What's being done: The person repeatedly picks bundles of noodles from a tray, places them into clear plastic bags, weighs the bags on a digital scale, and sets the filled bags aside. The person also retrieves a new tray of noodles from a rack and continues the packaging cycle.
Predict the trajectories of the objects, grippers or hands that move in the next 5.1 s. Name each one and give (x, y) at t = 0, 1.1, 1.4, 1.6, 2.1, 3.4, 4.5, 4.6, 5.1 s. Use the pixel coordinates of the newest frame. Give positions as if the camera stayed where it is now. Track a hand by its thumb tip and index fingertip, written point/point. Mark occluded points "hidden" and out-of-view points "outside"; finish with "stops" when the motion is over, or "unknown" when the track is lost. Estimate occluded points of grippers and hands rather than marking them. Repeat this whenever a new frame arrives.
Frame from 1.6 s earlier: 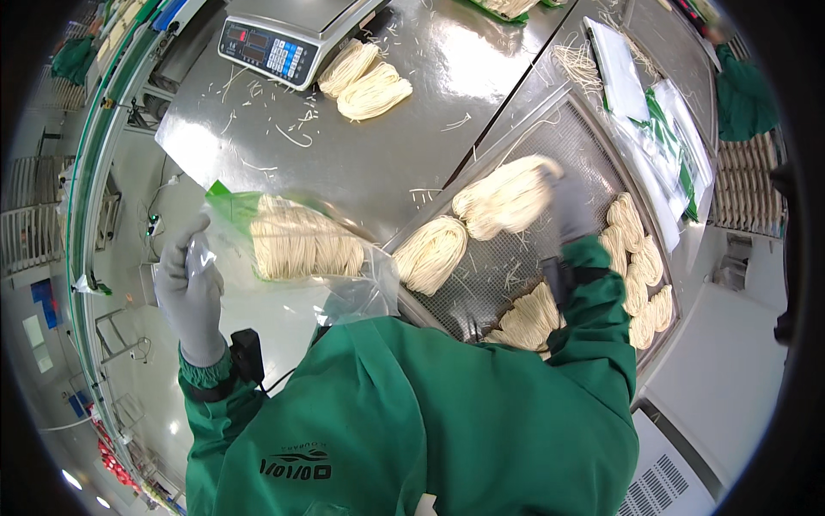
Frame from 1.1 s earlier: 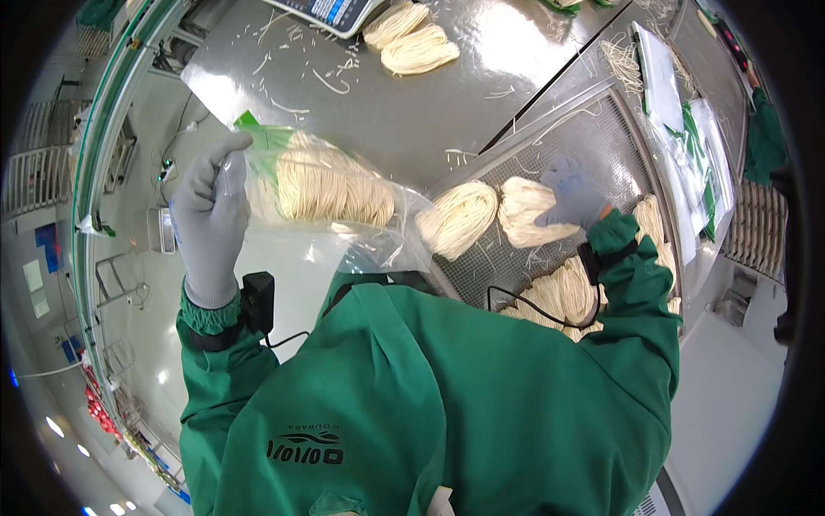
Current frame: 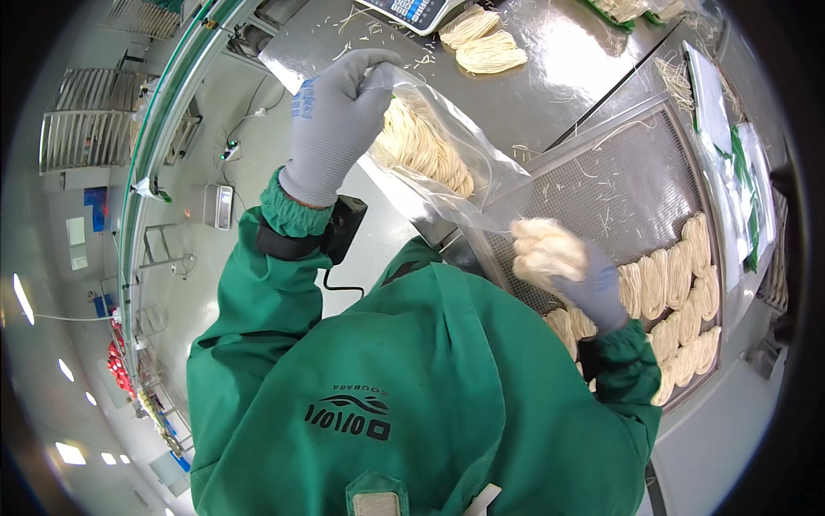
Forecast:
clear and green plastic noodle bag: (432, 152) (442, 134) (423, 116) (401, 122) (368, 74) outside stops
thick pale noodle bundle: (491, 54) (491, 54) (491, 54) (491, 54) (491, 54) (491, 61) (372, 69) (374, 67) (367, 88)
left hand: (389, 77)/(395, 69) (489, 190)/(516, 149) (376, 66)/(384, 57) (315, 73)/(326, 75) (319, 42)/(331, 39) (362, 41)/(375, 40) (395, 72)/(415, 65) (396, 73)/(417, 63) (394, 91)/(419, 77)
right hand: (551, 273)/(571, 242) (470, 201)/(458, 187) (433, 164)/(436, 125) (435, 185)/(435, 140) (428, 142)/(446, 88) (533, 70)/(546, 83) (415, 65)/(422, 72) (411, 66)/(421, 71) (402, 97)/(410, 102)

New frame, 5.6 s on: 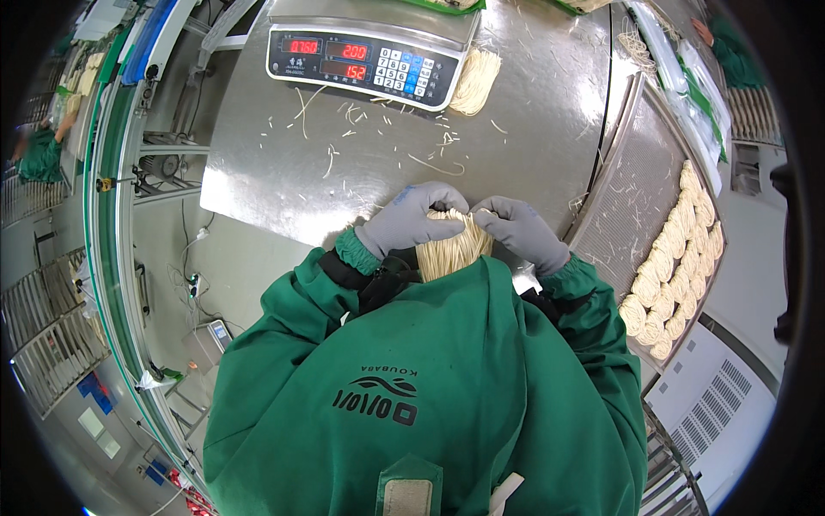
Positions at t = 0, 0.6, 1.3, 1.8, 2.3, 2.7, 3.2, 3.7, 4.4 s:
clear and green plastic noodle bag: (445, 5) (445, 5) (445, 5) outside (346, 32) (456, 222) (470, 231) (530, 147) outside
thick pale noodle bundle: (454, 243) (417, 183) hidden outside outside hidden hidden hidden hidden
thin tuft of noodles: hidden (511, 181) (568, 144) stops
left hand: (464, 230)/(465, 214) (391, 159)/(387, 152) outside outside (554, 124)/(565, 68) (578, 222)/(559, 198) (421, 184)/(421, 158) (430, 60)/(449, 63) (573, 36)/outside
right hand: (474, 217)/(471, 220) (530, 149)/(523, 156) outside outside (561, 116)/(535, 85) (503, 272)/(494, 230) (557, 332)/(565, 218) (629, 154)/(611, 147) (648, 75)/(665, 69)

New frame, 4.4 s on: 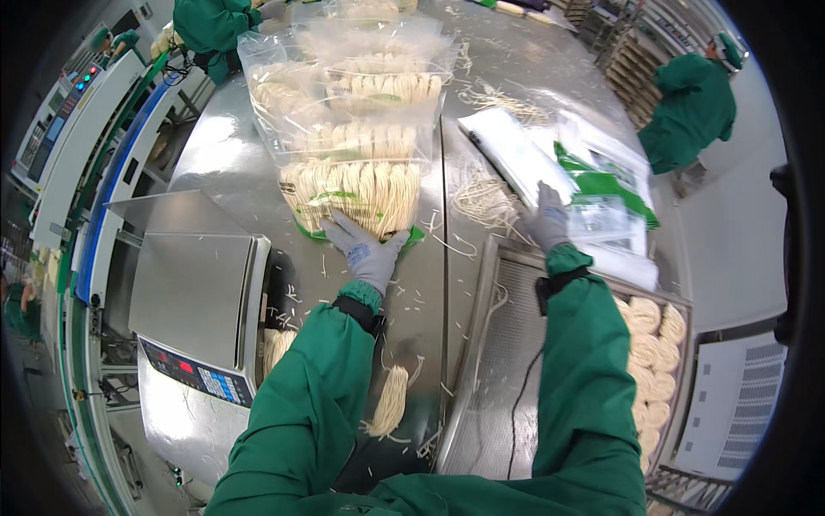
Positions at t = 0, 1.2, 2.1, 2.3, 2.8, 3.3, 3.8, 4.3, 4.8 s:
clear and green plastic noodle bag: (352, 184) (349, 113) stops
clear and green plastic noodle bag: hidden (519, 179) (390, 479) (378, 468) (348, 491) (337, 454) (325, 504) outside outside
left hand: (402, 231)/(332, 212) (383, 298)/(382, 279) (375, 510)/(376, 492) (314, 484)/(318, 460) (338, 503)/(343, 512) (334, 470)/(350, 467) (306, 505)/(313, 489) (273, 495)/(236, 465) (229, 508)/(208, 486)
right hand: (520, 207)/(540, 182) (562, 159)/(549, 160) (460, 497)/(450, 479) (469, 484)/(459, 466) (388, 503)/(408, 486) (378, 467)/(373, 464) outside/(345, 504) outside outside

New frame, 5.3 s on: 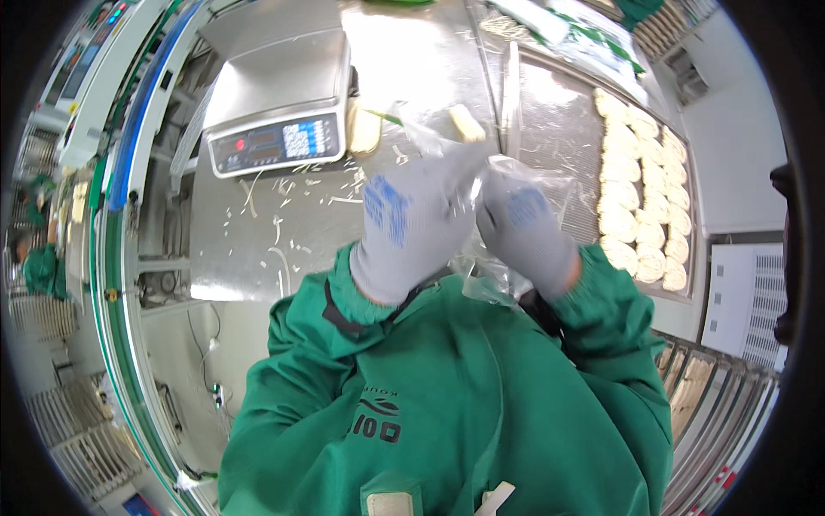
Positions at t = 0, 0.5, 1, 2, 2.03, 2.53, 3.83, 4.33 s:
clear and green plastic noodle bag: (490, 193) (466, 196) (448, 238) (583, 169) (591, 165) (609, 165) (581, 211) (569, 210)
bunch of pale noodle bundles: (615, 121) (615, 121) (593, 123) (606, 177) (607, 177) (614, 163) (598, 211) (587, 210)
left hand: (470, 182)/(484, 150) (380, 215)/(396, 160) (339, 268)/(305, 237) (565, 97)/(559, 67) (572, 91)/(568, 64) (610, 108)/(600, 89) (536, 166)/(544, 135) (531, 165)/(534, 140)
right hand: (479, 208)/(469, 189) (570, 174)/(551, 169) (599, 114)/(601, 101) (616, 174)/(605, 156) (617, 178)/(605, 160) (629, 189)/(642, 153) (608, 196)/(585, 177) (607, 219)/(605, 205)

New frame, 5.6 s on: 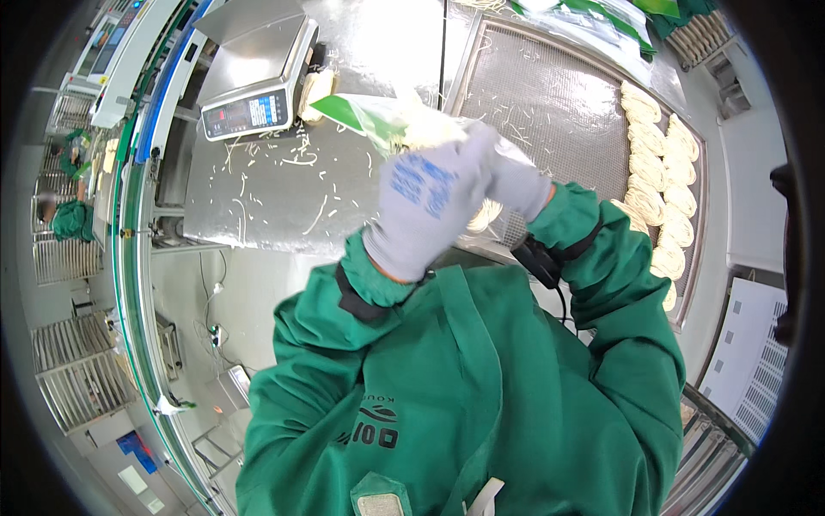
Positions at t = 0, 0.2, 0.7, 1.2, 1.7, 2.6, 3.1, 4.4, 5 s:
clear and green plastic noodle bag: (412, 132) (409, 140) (386, 182) (396, 179) (397, 175) (347, 116) (394, 144) (230, 116) (251, 54)
bunch of pale noodle bundles: (428, 132) (405, 136) (387, 165) (396, 161) (396, 161) hidden hidden hidden hidden
bunch of pale noodle bundles: (480, 212) (469, 197) (444, 164) (456, 160) (463, 157) hidden hidden hidden hidden
bunch of pale noodle bundles: (643, 121) (643, 121) (624, 116) (630, 149) (635, 184) (429, 157) (414, 153) hidden hidden
left hand: (481, 171)/(485, 137) (484, 187)/(504, 158) (319, 173)/(316, 154) (335, 146)/(331, 133) (329, 131)/(326, 117) (394, 121)/(394, 95) (469, 177)/(472, 146) (157, 105)/(159, 97) (148, 80)/(154, 75)
right hand: (467, 151)/(456, 131) (439, 124)/(392, 129) (627, 101)/(638, 91) (636, 147)/(637, 126) (644, 187)/(643, 159) (420, 161)/(434, 121) (439, 164)/(414, 138) (263, 45)/(256, 51) (334, 50)/(353, 63)

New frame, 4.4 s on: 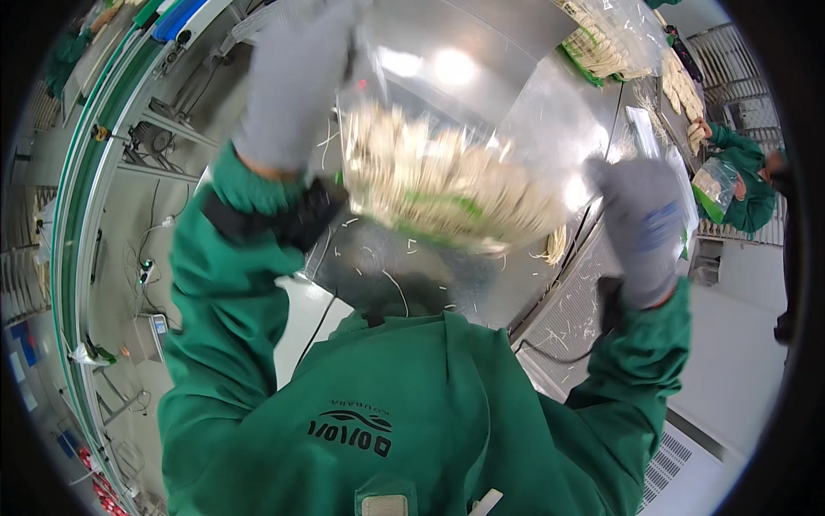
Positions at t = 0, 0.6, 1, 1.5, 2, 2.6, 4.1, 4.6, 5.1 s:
folded pale noodle bundle: (489, 160) (489, 160) (516, 175) (430, 303) (436, 308) (439, 303) (596, 24) outside (506, 69)
clear and green plastic noodle bag: (458, 161) (458, 45) (458, 45) (458, 45) (458, 45) (458, 45) (458, 45) (459, 29) (423, 69)
left hand: (370, 27)/(375, 11) outside (359, 182)/(355, 163) (440, 286)/(449, 260) (443, 294)/(449, 278) (445, 289)/(454, 272) (487, 4)/outside outside (585, 154)/(602, 121)
right hand: (606, 182)/(595, 176) (528, 122)/(527, 144) (542, 163)/(540, 166) (447, 280)/(446, 277) (461, 284)/(459, 289) (455, 285)/(453, 280) (620, 82)/(615, 55) outside (567, 161)/(566, 129)

